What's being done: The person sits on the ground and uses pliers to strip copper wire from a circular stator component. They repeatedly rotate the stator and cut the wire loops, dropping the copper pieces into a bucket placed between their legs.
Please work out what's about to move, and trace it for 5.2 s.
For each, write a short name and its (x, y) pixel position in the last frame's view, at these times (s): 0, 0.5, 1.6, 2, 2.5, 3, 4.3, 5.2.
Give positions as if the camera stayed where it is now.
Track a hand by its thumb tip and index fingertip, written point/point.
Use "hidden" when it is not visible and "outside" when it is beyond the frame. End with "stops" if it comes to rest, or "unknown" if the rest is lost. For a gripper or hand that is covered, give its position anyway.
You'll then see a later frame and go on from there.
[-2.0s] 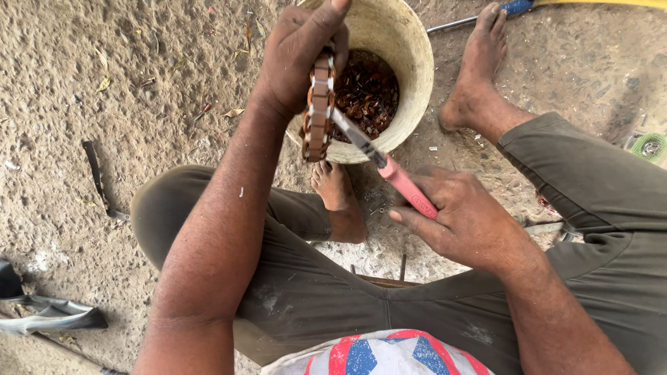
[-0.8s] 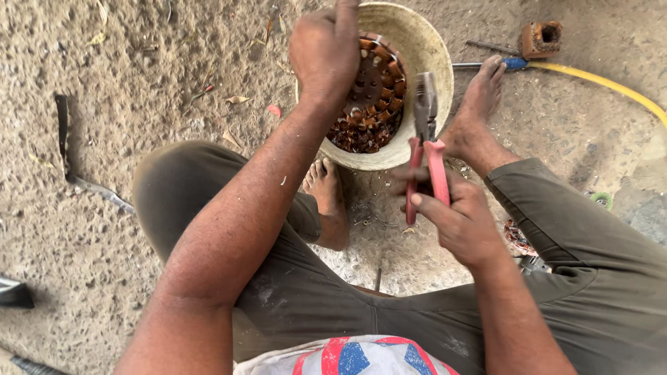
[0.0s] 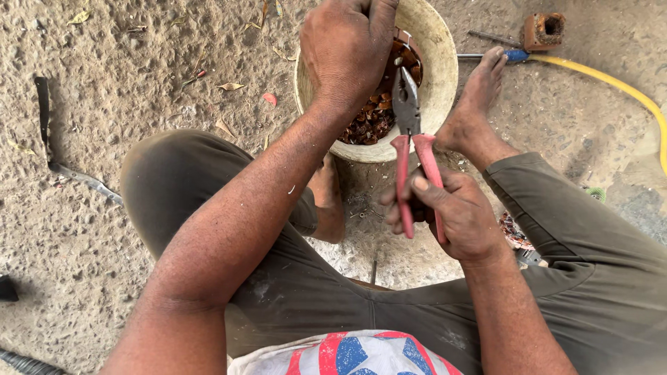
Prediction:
round copper-wound stator: (390, 69) (390, 68) (405, 150) (442, 115) (454, 112) (418, 140) (400, 69) (339, 55)
pink-handled pliers: (413, 141) (399, 154) (470, 122) (502, 78) (513, 103) (505, 113) (420, 146) (413, 134)
left hand: outside/(371, 33) outside/(349, 16) (423, 120)/(404, 111) (468, 106)/(458, 83) (481, 92)/(472, 74) (419, 65)/(423, 90) (411, 70)/(384, 58) outside/(308, 44)
right hand: (420, 177)/(403, 188) (383, 205)/(388, 211) (447, 164)/(435, 157) (419, 102)/(421, 80) (435, 97)/(435, 84) (467, 164)/(465, 151) (433, 180)/(405, 169) (393, 178)/(394, 171)

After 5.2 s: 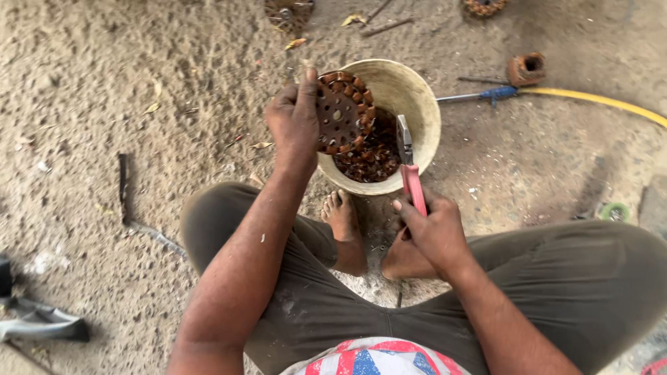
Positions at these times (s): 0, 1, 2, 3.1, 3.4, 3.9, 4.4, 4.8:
round copper-wound stator: (339, 112) (357, 118) (380, 114) (368, 106) (368, 117) (331, 139) (365, 133) (368, 115)
pink-handled pliers: (409, 167) (400, 173) (395, 172) (389, 191) (391, 206) (376, 231) (384, 192) (442, 155)
left hand: (310, 75)/(314, 108) (349, 88)/(345, 99) (397, 119)/(375, 107) (362, 98)/(356, 89) (367, 99)/(368, 89) (304, 63)/(385, 104) (343, 67)/(350, 93) (351, 111)/(365, 71)
right hand: (396, 205)/(398, 200) (407, 221)/(394, 183) (392, 206)/(401, 189) (381, 256)/(370, 226) (397, 272)/(380, 246) (409, 300)/(381, 284) (387, 211)/(393, 196) (445, 173)/(466, 155)

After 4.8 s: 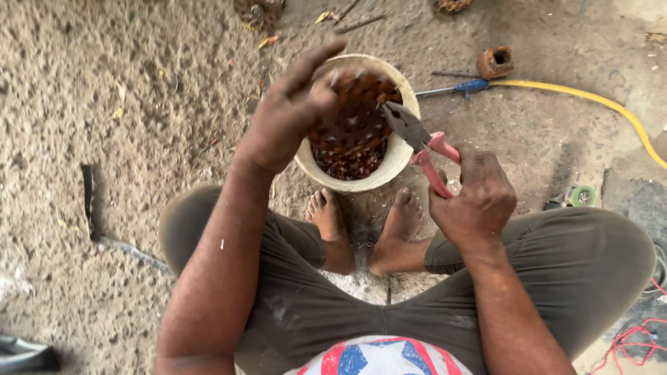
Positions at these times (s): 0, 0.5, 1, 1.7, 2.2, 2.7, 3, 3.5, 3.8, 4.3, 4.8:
round copper-wound stator: (352, 109) (358, 116) (355, 106) (355, 117) (342, 164) (322, 157) (346, 146) (359, 113) (338, 134) (289, 147) (315, 154)
pink-handled pliers: (425, 148) (412, 151) (391, 174) (376, 179) (382, 211) (367, 196) (375, 177) (387, 149) (379, 163) (378, 175) (375, 174)
left hand: (336, 106)/(347, 64) (354, 113)/(351, 90) (349, 123)/(350, 95) (369, 120)/(357, 110) (326, 99)/(357, 114) (355, 94)/(368, 142) (325, 82)/(350, 109) (357, 77)/(333, 94) (307, 66)/(295, 102) (265, 61)/(310, 100) (312, 68)/(345, 108)
right hand: (429, 166)/(449, 147) (415, 194)/(420, 174) (401, 224)/(383, 191) (366, 222)/(366, 219) (368, 260)/(367, 241) (361, 242)/(360, 219) (368, 194)/(376, 180) (388, 182)/(407, 163) (379, 202)/(394, 181) (375, 214)/(366, 201) (389, 236)/(357, 196)

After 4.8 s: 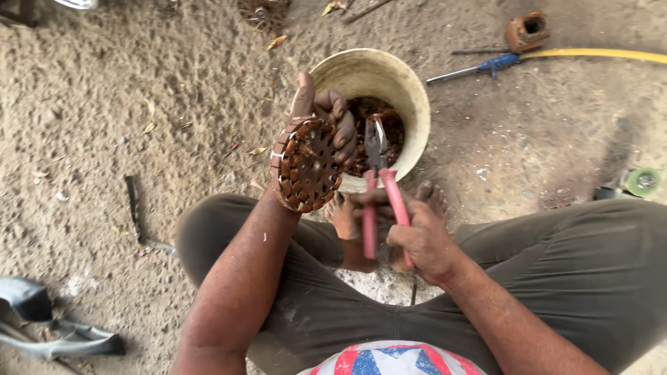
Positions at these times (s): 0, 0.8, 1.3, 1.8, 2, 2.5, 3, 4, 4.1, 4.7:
round copper-wound stator: (308, 164) (312, 163) (324, 162) (359, 120) (356, 125) (345, 129) (335, 111) (350, 106) stops
pink-handled pliers: (378, 177) (368, 196) (376, 200) (412, 168) (413, 170) (405, 174) (408, 164) (377, 174) (380, 172) (387, 170)
left hand: (297, 76)/(335, 114) (317, 72)/(334, 114) (333, 74)/(334, 116) (359, 98)/(357, 90) (361, 101)/(344, 89) (355, 109)/(324, 91) (339, 89)/(312, 92) (346, 89)/(326, 97) (342, 86)/(327, 96) (327, 93)/(331, 92)
right hand: (395, 242)/(362, 200) (382, 241)/(375, 201) (377, 242)/(386, 237) (391, 208)/(402, 210) (389, 198)/(396, 191) (385, 206)/(390, 200) (396, 216)/(389, 214) (395, 232)/(365, 203) (399, 233)/(369, 204) (405, 234)/(376, 204)

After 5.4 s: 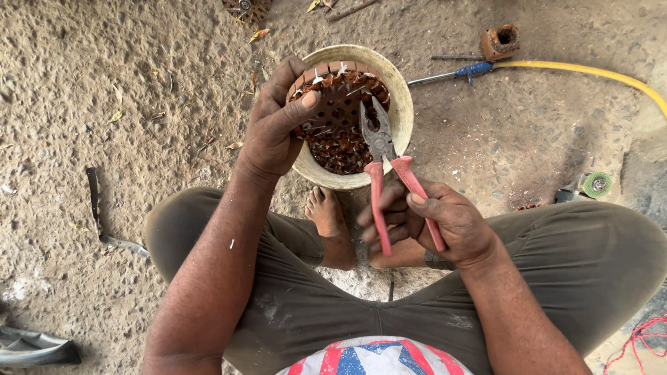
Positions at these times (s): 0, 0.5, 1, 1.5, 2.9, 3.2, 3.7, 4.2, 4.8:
round copper-wound stator: (338, 100) (344, 111) (321, 107) (352, 130) (317, 131) (316, 137) (328, 132) (332, 125) (330, 126)
pink-handled pliers: (386, 165) (376, 161) (382, 156) (397, 159) (361, 180) (362, 190) (362, 185) (385, 174) (386, 155)
left hand: (314, 98)/(314, 83) (336, 93)/(335, 80) (297, 85)/(297, 74) (338, 104)/(337, 94) (310, 72)/(356, 103) (332, 95)/(350, 110) (342, 87)/(352, 88) (339, 99)/(334, 85) (334, 93)/(310, 95)
right hand: (414, 195)/(384, 203) (359, 197)/(372, 178) (383, 202)/(367, 176) (391, 209)/(365, 178) (372, 229)/(354, 201) (377, 235)/(357, 220) (350, 224)/(362, 230) (371, 210)/(379, 210) (378, 187)/(392, 179)

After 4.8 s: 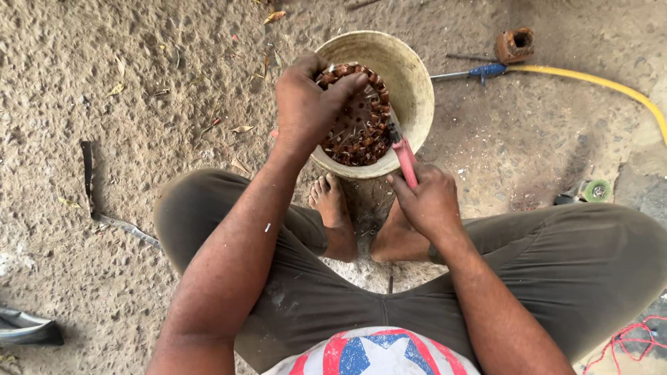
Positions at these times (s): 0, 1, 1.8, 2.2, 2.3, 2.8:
round copper-wound stator: (352, 112) (334, 126) (371, 111) (374, 108) (372, 111) (358, 92)
pink-handled pliers: (400, 147) (378, 176) (405, 178) (407, 153) (399, 158) (401, 158)
left hand: (360, 78)/(335, 78) (314, 41)/(355, 96) (360, 62)/(390, 76) (387, 95)/(359, 80) (389, 94)/(360, 82) (336, 50)/(347, 69)
right hand: (391, 179)/(404, 172) (384, 222)/(381, 201) (388, 234)/(380, 226) (395, 188)/(400, 187) (392, 189)/(395, 187) (403, 203)/(389, 180)

